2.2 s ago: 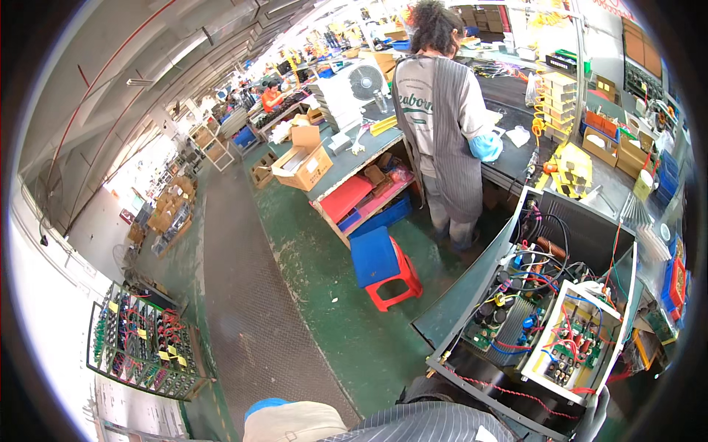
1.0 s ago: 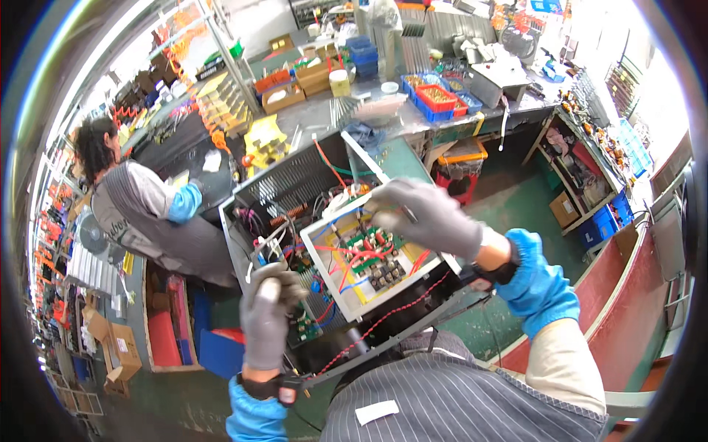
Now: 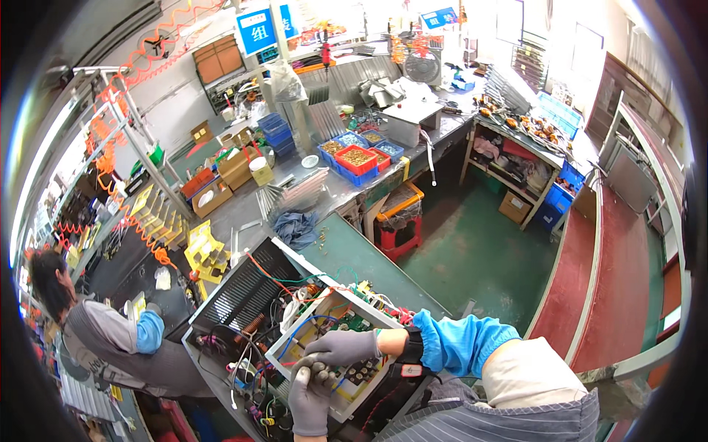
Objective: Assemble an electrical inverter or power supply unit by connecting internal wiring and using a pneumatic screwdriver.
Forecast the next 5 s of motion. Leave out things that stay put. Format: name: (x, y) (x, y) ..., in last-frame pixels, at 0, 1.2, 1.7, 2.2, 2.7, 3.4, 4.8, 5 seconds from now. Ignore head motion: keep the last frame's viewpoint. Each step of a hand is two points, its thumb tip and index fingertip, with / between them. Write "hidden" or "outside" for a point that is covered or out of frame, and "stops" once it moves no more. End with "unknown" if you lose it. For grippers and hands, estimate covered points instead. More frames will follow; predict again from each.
left hand: (300, 370)/(307, 360) (324, 362)/(332, 350) (322, 364)/(331, 354) (324, 365)/(334, 355) (325, 363)/(332, 352) stops

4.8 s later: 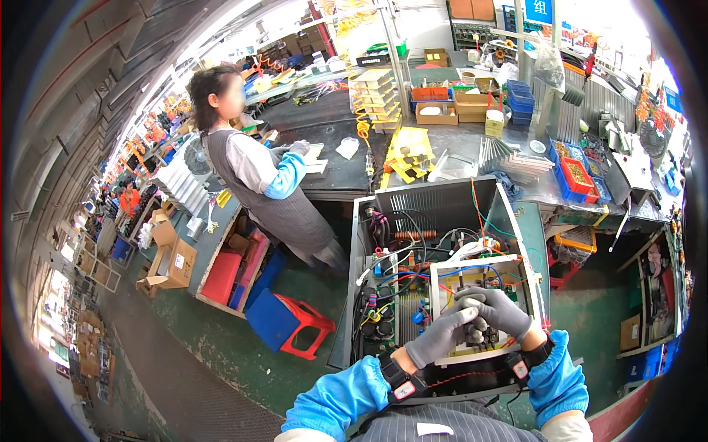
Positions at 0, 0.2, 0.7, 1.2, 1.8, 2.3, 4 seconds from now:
left hand: (471, 310)/(483, 304) (470, 312)/(482, 305) (470, 311)/(481, 307) (470, 311)/(482, 304) (471, 312)/(483, 306) (481, 307)/(489, 304) (484, 307)/(495, 297)
right hand: (466, 305)/(460, 297) (467, 306)/(460, 298) (467, 305)/(459, 298) (466, 306)/(459, 298) (467, 305)/(461, 298) (475, 299)/(467, 286) (484, 296)/(495, 286)

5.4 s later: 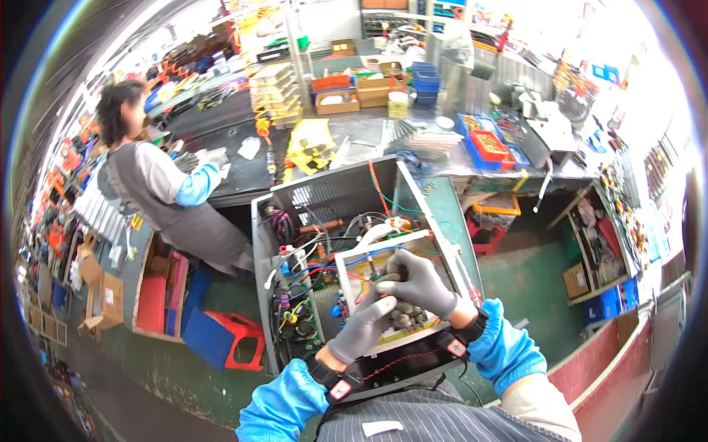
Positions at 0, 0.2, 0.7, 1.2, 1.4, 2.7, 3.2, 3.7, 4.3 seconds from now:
red pneumatic screwdriver: (502, 41) (502, 41) (502, 41) (502, 41) (502, 41) (502, 41) (502, 41) (502, 41) (515, 34)
orange coiled air hose: hidden hidden hidden hidden hidden hidden (523, 15) (506, 6) outside
left hand: (390, 300)/(398, 281) (388, 300)/(397, 277) (372, 301)/(379, 285) (391, 365)/(394, 357) (407, 373)/(407, 364) (319, 375)/(316, 382) (370, 368)/(345, 371) (529, 150)/(515, 147) (512, 102)/(499, 90)
right hand: (380, 286)/(390, 272) (378, 285)/(387, 271) (376, 289)/(383, 277) (426, 243)/(421, 235) (465, 264)/(465, 257) (553, 147)/(552, 148) (527, 89)/(525, 87) (502, 30)/(499, 28) (517, 16)/(518, 14)

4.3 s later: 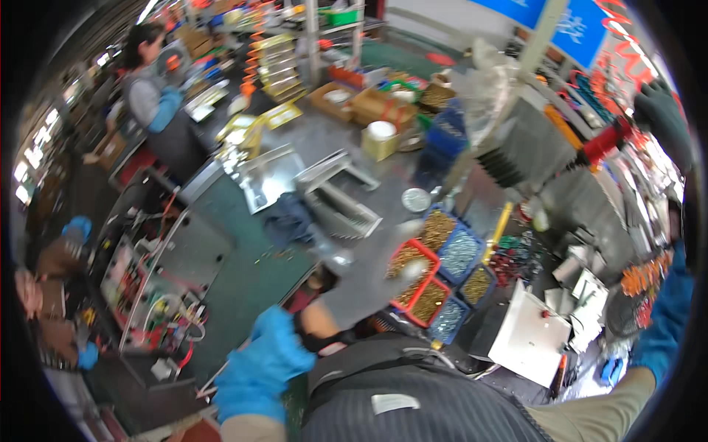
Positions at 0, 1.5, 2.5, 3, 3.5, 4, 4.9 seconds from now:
red pneumatic screwdriver: (605, 141) (357, 248) hidden hidden (350, 243) stops
orange coiled air hose: (631, 46) (406, 188) hidden hidden (129, 349) (112, 358) (62, 303)
black pneumatic ratchet wrench: hidden hidden (85, 294) (155, 351) (248, 403) (249, 399) (175, 318)
left hand: (418, 266)/(414, 223) (335, 267)/(335, 254) (97, 298)/(97, 288) (156, 368)/(149, 349) (240, 416)/(238, 403) (246, 412)/(241, 402) (190, 345)/(182, 312)
right hand: (637, 115)/(640, 111) (449, 276)/(435, 247) (132, 311)/(114, 283) (157, 335)/(136, 313) (275, 404)/(274, 382) (262, 393)/(253, 371) (151, 313)/(154, 290)

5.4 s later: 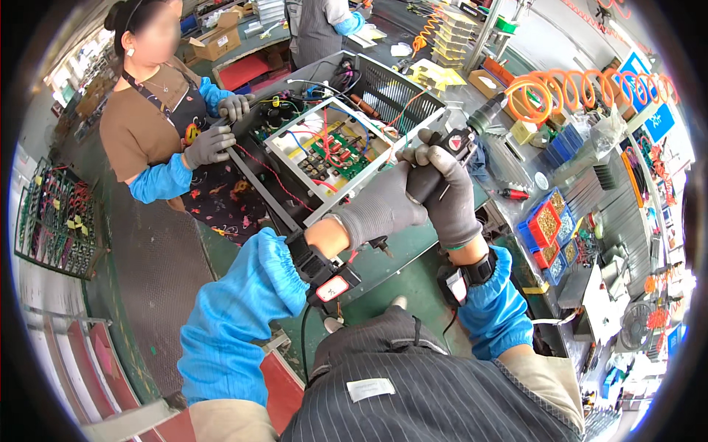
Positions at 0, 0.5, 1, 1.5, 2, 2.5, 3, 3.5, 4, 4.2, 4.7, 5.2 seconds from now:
orange coiled air hose: (581, 91) (531, 53) (538, 57) (530, 46) (527, 61) (465, 34) (421, 30) hidden hidden hidden outside (469, 22)
black pneumatic ratchet wrench: (426, 180) (383, 138) (399, 132) (410, 178) (414, 183) (365, 149) (330, 155) (373, 132) (357, 113) (352, 110) (311, 116) (357, 100)
left hand: (422, 212)/(411, 178) (385, 172)/(375, 138) (365, 143)/(372, 124) (413, 146)/(409, 141) (415, 148)/(414, 143) (371, 117)/(373, 120) (365, 106)/(381, 124) (415, 84)/(405, 88) (389, 55)/(383, 66) (385, 53)/(378, 67) (360, 94)/(379, 87) (338, 104)/(345, 118)
right hand: (435, 151)/(419, 133) (381, 118)/(376, 104) (391, 135)/(387, 130) (391, 181)/(389, 187) (389, 186)/(393, 185) (342, 146)/(359, 148) (344, 146)/(324, 150) (354, 118)/(385, 121) (334, 108)/(375, 104) (329, 104)/(369, 100) (304, 104)/(315, 96) (367, 147)/(381, 137)

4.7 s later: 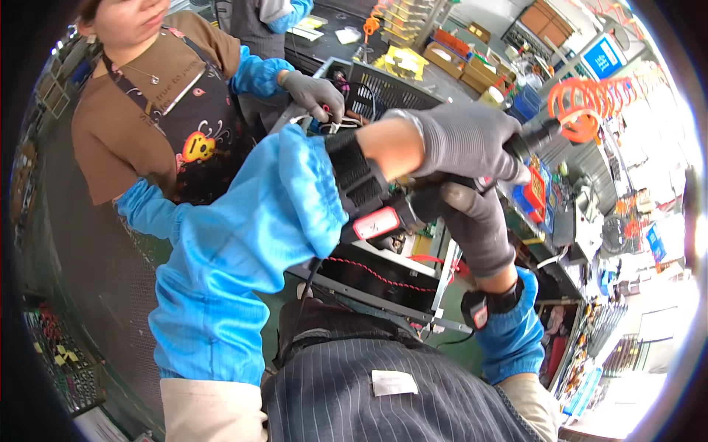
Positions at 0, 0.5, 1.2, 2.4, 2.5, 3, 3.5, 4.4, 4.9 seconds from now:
orange coiled air hose: (592, 102) (614, 136) (594, 184) (602, 222) (603, 237) (594, 237) (596, 231) (585, 237) (591, 224)
black pneumatic ratchet wrench: (437, 197) (484, 169) (469, 231) (453, 208) (453, 209) (455, 207) (465, 210) (480, 250) (479, 239)
left hand: (522, 183)/(500, 150) (483, 185)/(452, 181) (469, 248)/(443, 234) (470, 214)/(468, 213) (466, 214)/(466, 212) (467, 212)/(466, 208) (480, 222)/(475, 220) (487, 264)/(481, 235) (480, 245)/(474, 227)
right hand: (450, 192)/(433, 167) (497, 219)/(496, 199) (469, 261)/(482, 232) (451, 247)/(480, 232) (450, 248)/(479, 232) (449, 246)/(477, 229) (457, 248)/(485, 227) (492, 285)/(509, 246) (508, 284)/(514, 262)

